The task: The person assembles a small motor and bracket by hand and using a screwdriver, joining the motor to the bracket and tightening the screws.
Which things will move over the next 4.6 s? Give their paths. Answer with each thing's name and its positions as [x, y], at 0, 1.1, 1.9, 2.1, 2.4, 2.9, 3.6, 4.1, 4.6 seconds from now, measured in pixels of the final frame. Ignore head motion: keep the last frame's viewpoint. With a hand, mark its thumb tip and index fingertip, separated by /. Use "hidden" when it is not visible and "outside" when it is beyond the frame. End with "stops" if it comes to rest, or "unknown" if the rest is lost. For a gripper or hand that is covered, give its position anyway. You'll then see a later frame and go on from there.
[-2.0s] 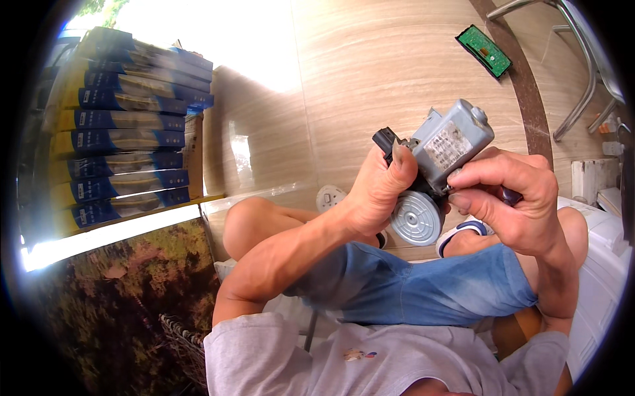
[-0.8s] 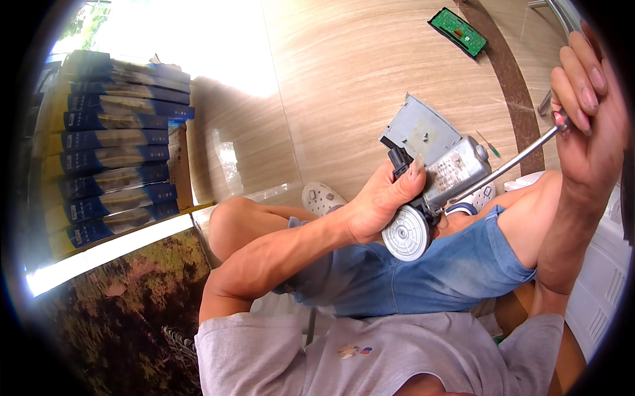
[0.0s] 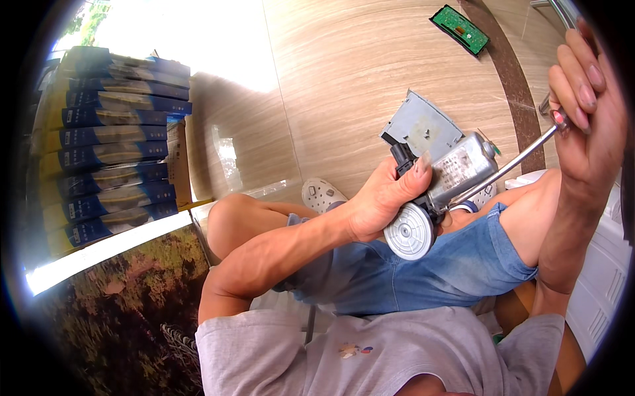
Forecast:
silver gear motor with black bracket: [438, 192] [428, 178] [423, 173] stops
red-handled screwdriver: [547, 136] [539, 143] [538, 131] stops
small metal screw: [443, 210] [437, 193] [433, 186] [432, 194] [435, 191] [437, 185] stops
left hand: [422, 156]/[447, 184] [412, 142]/[434, 171] [418, 140]/[436, 159] [427, 155]/[441, 160] [425, 153]/[439, 160] [422, 152]/[435, 154] [431, 156]/[443, 156] [429, 162]/[440, 162] [428, 157]/[439, 162]

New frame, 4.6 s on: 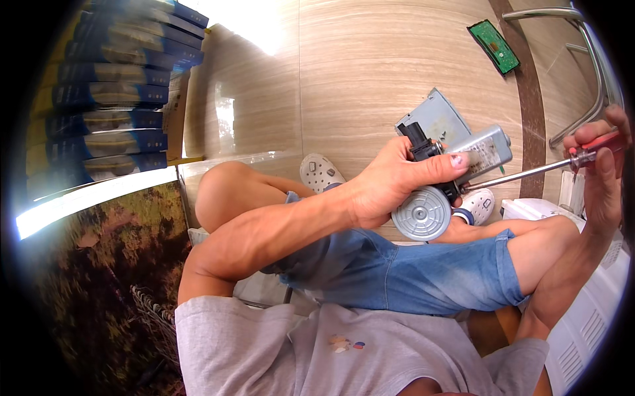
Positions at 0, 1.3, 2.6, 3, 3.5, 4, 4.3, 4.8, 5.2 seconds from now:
silver gear motor with black bracket: [451, 173] [447, 178] [442, 175] [443, 177] [442, 177] [439, 176] [409, 180] [393, 217] [387, 208]
red-handled screwdriver: [561, 163] [553, 164] [554, 171] [553, 170] [550, 173] [548, 171] [514, 192] [475, 232] [475, 237]
left hand: [464, 159]/[464, 166] [467, 171]/[464, 174] [468, 170]/[462, 170] [468, 170]/[462, 170] [464, 170]/[456, 170] [468, 160]/[462, 172] [434, 160]/[430, 176] [421, 207]/[402, 210] [420, 200]/[400, 200]
right hand: [604, 150]/[603, 89] [596, 130]/[595, 94] [598, 164]/[602, 111] [610, 151]/[605, 101] [593, 153]/[596, 124] [592, 170]/[585, 132] [535, 214]/[541, 167] [492, 225]/[490, 201] [493, 241]/[494, 213]

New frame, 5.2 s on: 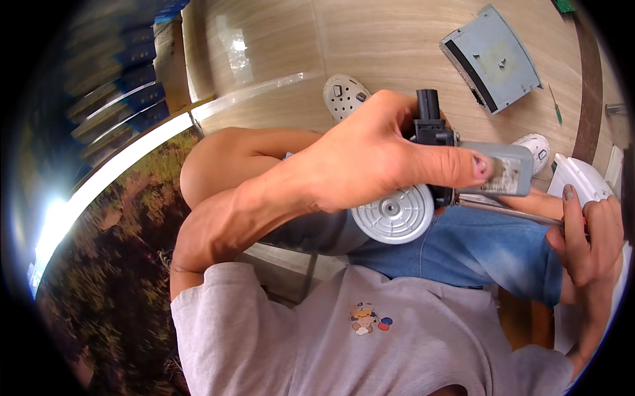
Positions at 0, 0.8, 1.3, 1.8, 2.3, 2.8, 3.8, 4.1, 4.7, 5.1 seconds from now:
silver gear motor with black bracket: [446, 170] [457, 165] [457, 169] [459, 177] [490, 159] [483, 172] [480, 169] [473, 169] [485, 190] [489, 166]
red-handled screwdriver: [542, 219] [546, 200] [537, 204] [535, 211] [583, 189] [567, 199] [569, 196] [559, 196] [541, 214] [555, 195]
left hand: [502, 174]/[463, 156] [501, 165]/[466, 148] [506, 173]/[466, 153] [492, 189]/[464, 159] [506, 191]/[495, 146] [506, 197]/[488, 156] [505, 194]/[478, 154] [494, 200]/[468, 161] [480, 214]/[465, 169] [482, 193]/[460, 146]
right hand: [559, 232]/[568, 196] [552, 210]/[562, 184] [547, 214]/[559, 199] [543, 216]/[558, 209] [594, 213]/[597, 187] [580, 215]/[589, 192] [582, 200]/[590, 181] [571, 199]/[581, 188] [551, 219]/[557, 227] [555, 188]/[574, 181]

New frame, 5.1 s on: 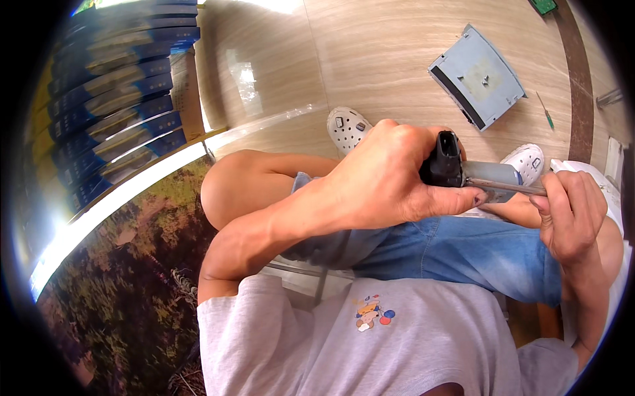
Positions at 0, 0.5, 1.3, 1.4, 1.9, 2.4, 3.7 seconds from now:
silver gear motor with black bracket: [464, 176] [463, 185] [423, 110] [436, 108] [512, 138] [518, 170] [446, 136]
red-handled screwdriver: [533, 191] [525, 197] [560, 96] [572, 93] [602, 115] [601, 145] [506, 83]
left hand: [460, 200]/[438, 162] [458, 212]/[441, 173] [442, 86]/[434, 92] [465, 104]/[444, 92] [507, 181]/[517, 103] [484, 219]/[500, 152] [443, 217]/[453, 105]
right hand: [532, 184]/[550, 173] [530, 192]/[550, 204] [550, 111]/[553, 117] [557, 104]/[537, 108] [559, 140]/[536, 111] [548, 198]/[551, 127] [503, 97]/[505, 89]

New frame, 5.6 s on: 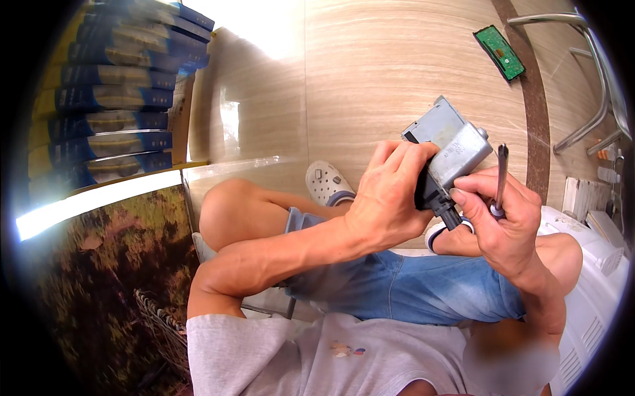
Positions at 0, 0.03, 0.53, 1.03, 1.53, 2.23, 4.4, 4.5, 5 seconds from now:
silver gear motor with black bracket: [446, 172] [446, 172] [448, 174] [448, 175] [450, 171] [446, 173] [450, 201] [449, 201] [447, 213]
red-handled screwdriver: [499, 193] [500, 194] [501, 201] [499, 193] [488, 197] [474, 194] hidden [571, 174] [564, 187]
small metal screw: hidden hidden hidden hidden [451, 190] hidden [441, 185] [439, 186] [440, 199]
left hand: [430, 198]/[436, 151] [430, 198]/[437, 151] [423, 193]/[437, 150] [416, 189]/[436, 149] [414, 187]/[436, 146] [410, 185]/[432, 148] [451, 236]/[465, 184] [446, 238]/[462, 182] [438, 249]/[462, 196]

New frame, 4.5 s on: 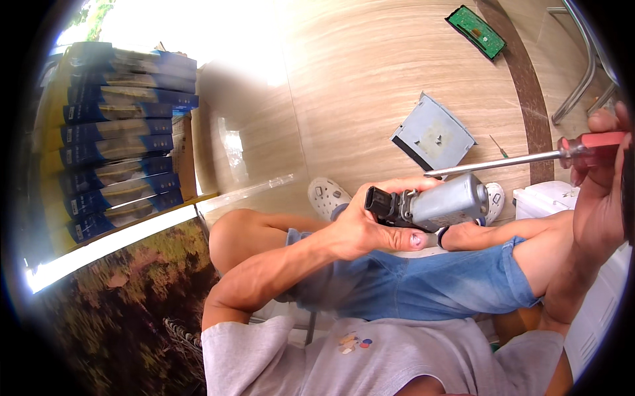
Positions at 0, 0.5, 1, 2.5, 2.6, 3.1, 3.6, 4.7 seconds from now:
red-handled screwdriver: [551, 155] [545, 172] [542, 172] [527, 168] [525, 172] [531, 164] stops
small metal screw: [413, 193] [416, 205] [414, 206] [417, 205] [417, 204] [422, 202] [417, 198] [421, 196]
left hand: [424, 244]/[438, 184] [420, 255]/[440, 199] [415, 256]/[438, 199] [425, 250]/[440, 197] [422, 247]/[437, 198] [427, 248]/[442, 197] [432, 245]/[442, 192] [435, 242]/[439, 193]

